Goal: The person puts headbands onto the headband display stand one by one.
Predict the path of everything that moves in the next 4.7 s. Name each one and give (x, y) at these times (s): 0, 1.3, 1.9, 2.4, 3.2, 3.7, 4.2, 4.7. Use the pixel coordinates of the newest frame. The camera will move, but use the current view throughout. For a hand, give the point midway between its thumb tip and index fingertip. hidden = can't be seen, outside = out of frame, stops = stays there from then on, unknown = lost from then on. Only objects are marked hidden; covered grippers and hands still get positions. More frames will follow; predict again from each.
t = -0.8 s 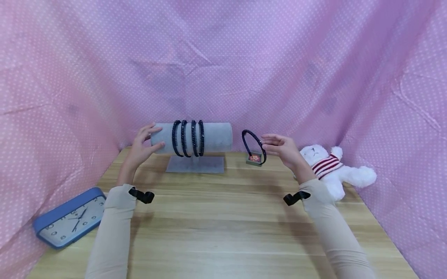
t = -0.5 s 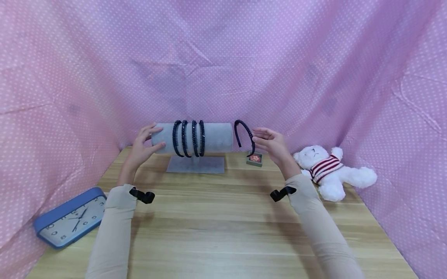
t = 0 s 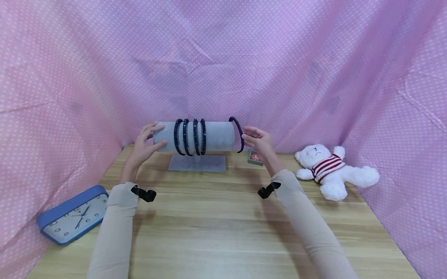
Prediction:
black beaded headband: (238, 134) (235, 135) (231, 136) (231, 135) (227, 136) (222, 136) (217, 136) (213, 136)
right hand: (241, 132) (233, 131) (231, 133) (229, 129) (223, 132) (218, 133) (213, 133) (208, 133)

